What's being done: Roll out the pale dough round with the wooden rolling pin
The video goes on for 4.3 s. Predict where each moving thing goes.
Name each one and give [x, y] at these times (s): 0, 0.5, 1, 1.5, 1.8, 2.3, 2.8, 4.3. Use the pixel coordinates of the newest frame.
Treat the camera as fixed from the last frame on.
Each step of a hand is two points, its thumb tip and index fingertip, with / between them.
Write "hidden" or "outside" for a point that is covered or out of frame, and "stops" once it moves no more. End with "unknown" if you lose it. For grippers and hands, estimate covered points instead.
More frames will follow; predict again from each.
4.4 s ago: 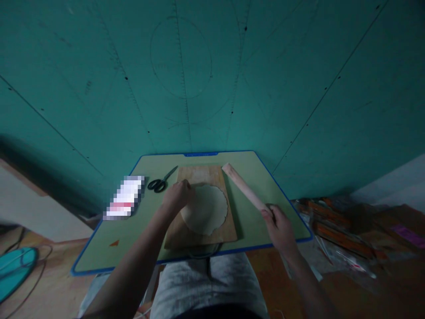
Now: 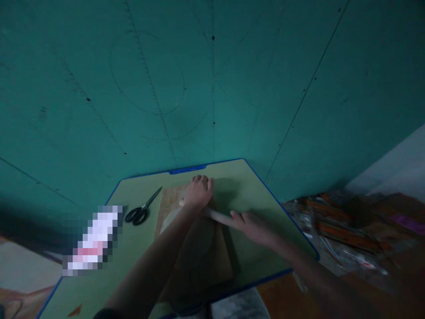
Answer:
wooden rolling pin: [214, 215] [208, 223] [208, 212] [209, 203] [204, 216] [194, 215] [198, 202] [186, 227]
left hand: [211, 179]/[209, 183] [191, 200]/[193, 201] [198, 192]/[195, 189] [201, 180]/[197, 181] [191, 204]/[190, 200] [188, 215]/[178, 199] [188, 192]/[187, 188] [173, 265]/[177, 235]
right hand: [234, 221]/[231, 218] [221, 235]/[226, 230] [221, 214]/[226, 214] unknown

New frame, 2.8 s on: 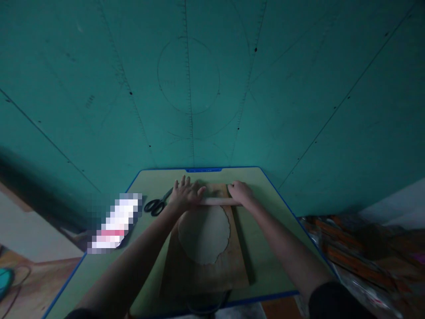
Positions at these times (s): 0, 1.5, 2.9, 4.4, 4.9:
wooden rolling pin: [212, 202] [200, 225] [213, 232] [213, 241] [213, 221]
left hand: [204, 191]/[202, 186] [187, 260]/[195, 232] [194, 265]/[211, 231] [200, 249]/[205, 245] [205, 203]/[198, 198]
right hand: [230, 186]/[231, 191] [195, 185]/[202, 179] [221, 201]/[216, 187] [232, 221]/[229, 206] [235, 204]/[231, 192]

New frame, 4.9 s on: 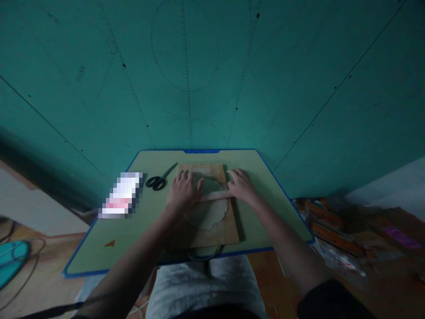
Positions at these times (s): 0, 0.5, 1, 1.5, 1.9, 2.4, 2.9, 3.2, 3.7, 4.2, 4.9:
wooden rolling pin: [210, 197] [214, 209] [213, 221] [204, 216] [190, 221] [186, 223] [203, 223] [196, 225] [177, 229] [162, 213] [162, 211]
left hand: [202, 180]/[195, 176] [205, 206]/[195, 192] [202, 249]/[199, 223] [198, 258]/[211, 239] [182, 254]/[190, 231] [175, 258]/[181, 230] [190, 263]/[207, 243] [192, 269]/[209, 251] [167, 273]/[185, 248] [153, 254]/[167, 242] [155, 251]/[167, 239]
right hand: [230, 182]/[227, 172] [232, 200]/[230, 188] [233, 214]/[231, 196] [201, 191]/[193, 179] [175, 186]/[169, 178] [176, 185]/[170, 180] [202, 200]/[198, 188] [186, 202]/[177, 191] [151, 202]/[143, 191] [199, 202]/[194, 187] [196, 221]/[198, 194]

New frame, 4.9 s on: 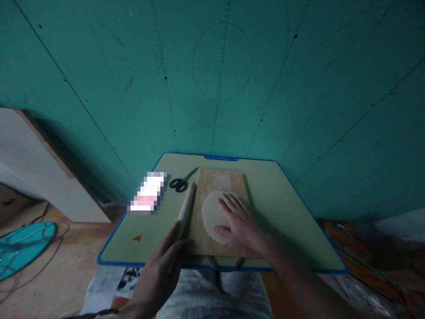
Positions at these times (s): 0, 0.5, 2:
right hand: [215, 228]/[217, 201] [206, 212]/[212, 193] [223, 241]/[220, 209]

